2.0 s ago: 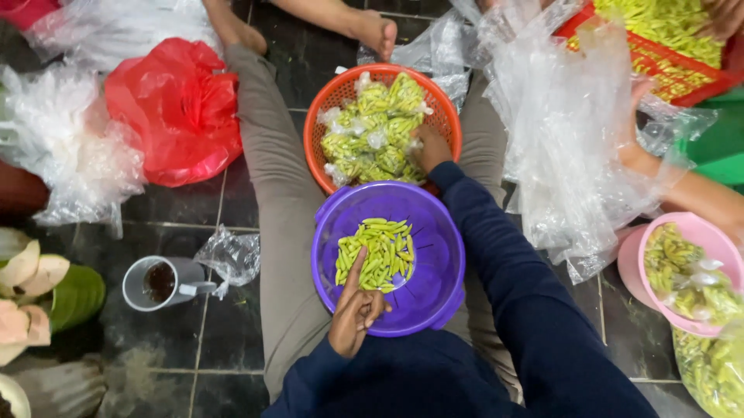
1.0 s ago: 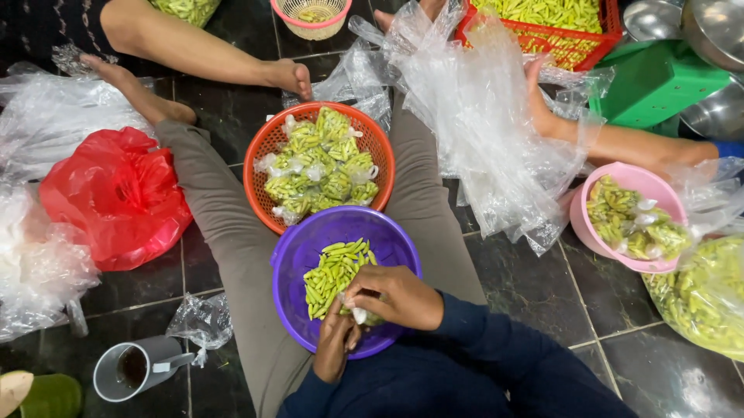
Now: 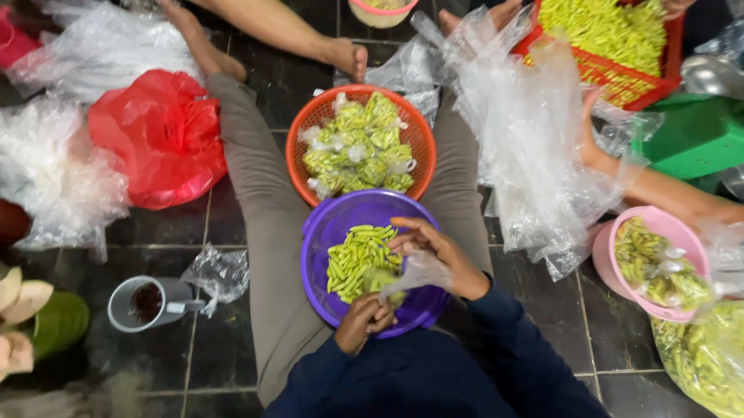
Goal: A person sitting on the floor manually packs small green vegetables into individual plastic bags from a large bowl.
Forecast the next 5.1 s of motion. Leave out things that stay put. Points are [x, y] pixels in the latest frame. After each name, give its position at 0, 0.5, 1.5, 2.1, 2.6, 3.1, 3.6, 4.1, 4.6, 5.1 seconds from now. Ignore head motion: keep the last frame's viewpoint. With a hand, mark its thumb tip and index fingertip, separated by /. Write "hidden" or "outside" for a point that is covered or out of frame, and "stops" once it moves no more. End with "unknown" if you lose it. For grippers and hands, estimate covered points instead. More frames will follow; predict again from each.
small clear bag of green chilies: [391, 283] [400, 271] [404, 262] [435, 264] [422, 263] [461, 221] [567, 114] [554, 95] [554, 95] hidden
left hand: [380, 306]/[379, 317] [381, 304]/[384, 310] [359, 294]/[361, 287] [367, 296]/[373, 253] [364, 291]/[366, 250] [361, 295]/[365, 258] [357, 296]/[362, 256] [358, 295]/[369, 257] [355, 291]/[367, 260] [360, 290]/[370, 265]
right hand: [405, 252]/[392, 224] [412, 249]/[404, 227] [442, 263]/[440, 259] [457, 250]/[458, 239] [465, 257]/[477, 241] [551, 203]/[553, 194] [652, 120]/[646, 116] [576, 172]/[592, 160] [489, 173]/[500, 143] [443, 170]/[440, 148]

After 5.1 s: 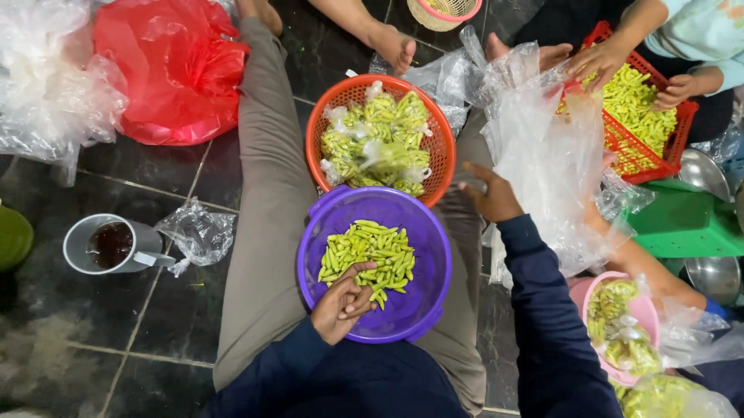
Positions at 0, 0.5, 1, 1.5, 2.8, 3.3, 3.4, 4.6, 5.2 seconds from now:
small clear bag of green chilies: [407, 183] [402, 176] [414, 180] [407, 228] [400, 264] [412, 265] [411, 263] [401, 259] [425, 276]
left hand: [359, 291]/[376, 267] [349, 292]/[364, 271] [357, 293]/[372, 270] [365, 297]/[377, 273] [371, 294]/[363, 313] [371, 295]/[378, 302] [370, 298]/[382, 299] [345, 285]/[345, 247] [370, 310]/[383, 306]
right hand: [464, 189]/[467, 168] [412, 174]/[405, 169] [487, 149]/[483, 133] [412, 327]/[405, 326] [416, 260]/[410, 238] [448, 247]/[429, 232] [448, 247]/[434, 235] [464, 242]/[459, 225] [447, 259]/[457, 262]

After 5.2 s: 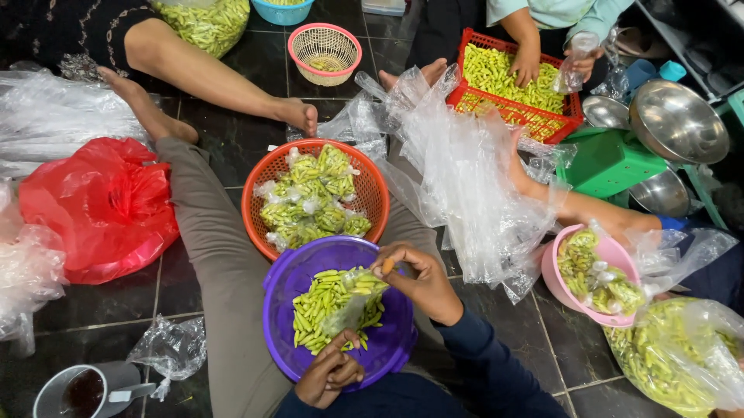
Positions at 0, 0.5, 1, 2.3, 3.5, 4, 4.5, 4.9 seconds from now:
small clear bag of green chilies: [358, 300] [355, 298] [401, 242] hidden hidden hidden hidden hidden
small clear bag of green chilies: hidden hidden hidden [350, 224] [340, 215] [336, 215] [353, 331] [363, 325]
left hand: [348, 352]/[358, 343] [348, 347]/[358, 342] [352, 350]/[360, 340] [343, 347]/[351, 337] [343, 347]/[351, 340] [339, 345]/[348, 336] [349, 335]/[355, 309] [354, 342]/[355, 349]
right hand: [379, 277]/[385, 276] [388, 281]/[381, 282] [448, 180]/[447, 174] [407, 211]/[406, 203] [319, 205]/[315, 201] [350, 192]/[344, 183] [340, 334]/[330, 315] [387, 257]/[388, 242]

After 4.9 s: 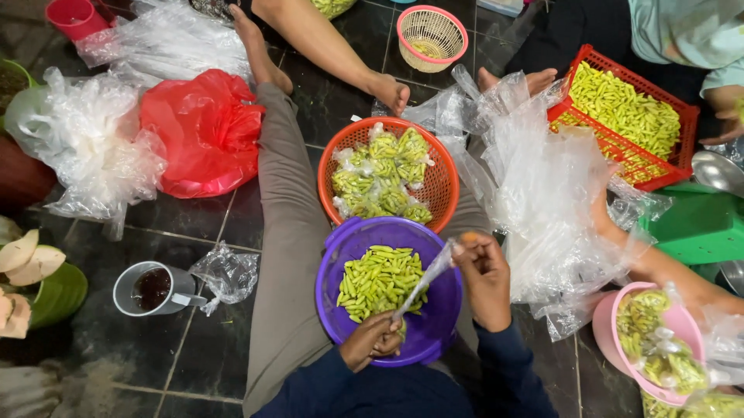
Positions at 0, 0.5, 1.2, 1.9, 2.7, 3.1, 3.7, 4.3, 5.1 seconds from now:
small clear bag of green chilies: [405, 311] [396, 331] [454, 329] [440, 297] [431, 295] [430, 305] [428, 278] [438, 257] [613, 131]
left hand: [393, 323]/[393, 331] [389, 332]/[385, 335] [372, 316]/[367, 319] [368, 309]/[370, 309] [365, 306]/[366, 304] [365, 305]/[367, 303] [380, 323]/[403, 299] [377, 325]/[403, 297] [374, 329]/[397, 310]
right hand: [455, 254]/[461, 240] [401, 363]/[389, 333] [468, 327]/[456, 320] [468, 300]/[463, 288] [465, 299]/[462, 294] [459, 308]/[457, 303] [468, 281]/[465, 271] [503, 241]/[501, 232] [721, 178]/[709, 168]

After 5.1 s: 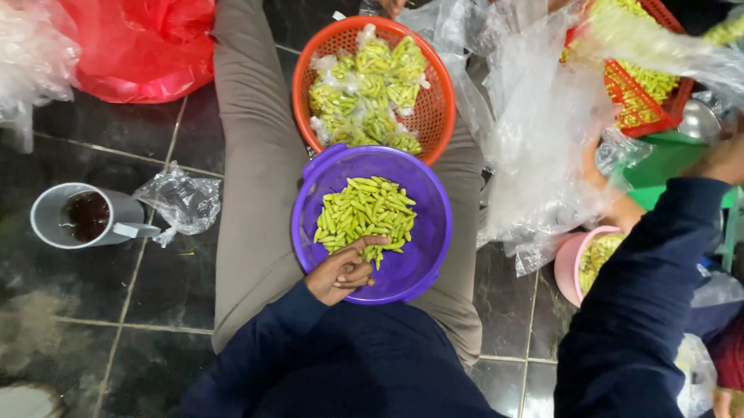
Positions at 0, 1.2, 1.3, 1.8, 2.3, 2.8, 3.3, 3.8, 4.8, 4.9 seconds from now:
small clear bag of green chilies: [651, 49] [617, 104] stops
small clear bag of green chilies: [407, 60] [407, 60] [407, 52] [419, 130] [371, 229] [359, 226] [341, 231] [335, 233] [367, 246] [368, 247]
left hand: [360, 261]/[386, 243] [348, 264]/[369, 240] [349, 263]/[370, 239] [356, 261]/[375, 241] [365, 259]/[353, 269] [373, 260]/[377, 260] [360, 256]/[342, 271] [358, 256]/[344, 275] [376, 266]/[381, 266] [377, 262]/[382, 262]
right hand: outside/[740, 105] [414, 95]/[411, 81] [417, 91]/[415, 77] [459, 130]/[450, 104] [380, 248]/[376, 236] [376, 251]/[375, 242] [376, 261]/[375, 258] [400, 317]/[392, 310] [374, 222]/[362, 195] [379, 222]/[367, 203]

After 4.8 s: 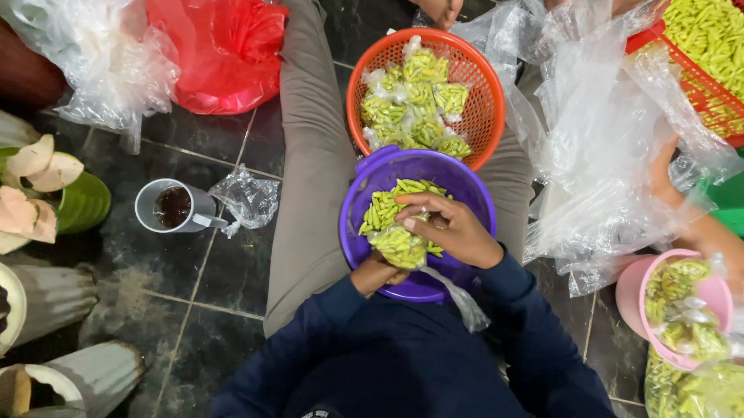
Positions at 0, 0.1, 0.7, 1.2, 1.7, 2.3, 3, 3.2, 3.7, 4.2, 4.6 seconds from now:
small clear bag of green chilies: [402, 245] [403, 246] [416, 242] [439, 219] [441, 238] [442, 221] [435, 271] [431, 267] [470, 223] [647, 177] [679, 106]
left hand: [412, 272]/[417, 272] [413, 268]/[418, 268] [408, 254]/[415, 241] [399, 254]/[403, 222] [407, 252]/[404, 217] [404, 252]/[399, 208] [406, 263]/[397, 224] [406, 265]/[398, 223] [400, 255]/[399, 212] [392, 247]/[390, 209] [391, 251]/[390, 212]
right hand: [409, 224]/[399, 199] [414, 224]/[404, 207] [435, 225]/[447, 229] [474, 216]/[484, 253] [457, 222]/[480, 253] [477, 241]/[495, 272] [475, 253]/[494, 285] [475, 290]/[484, 305] [535, 218]/[552, 220] [738, 211]/outside [692, 180]/[727, 182]

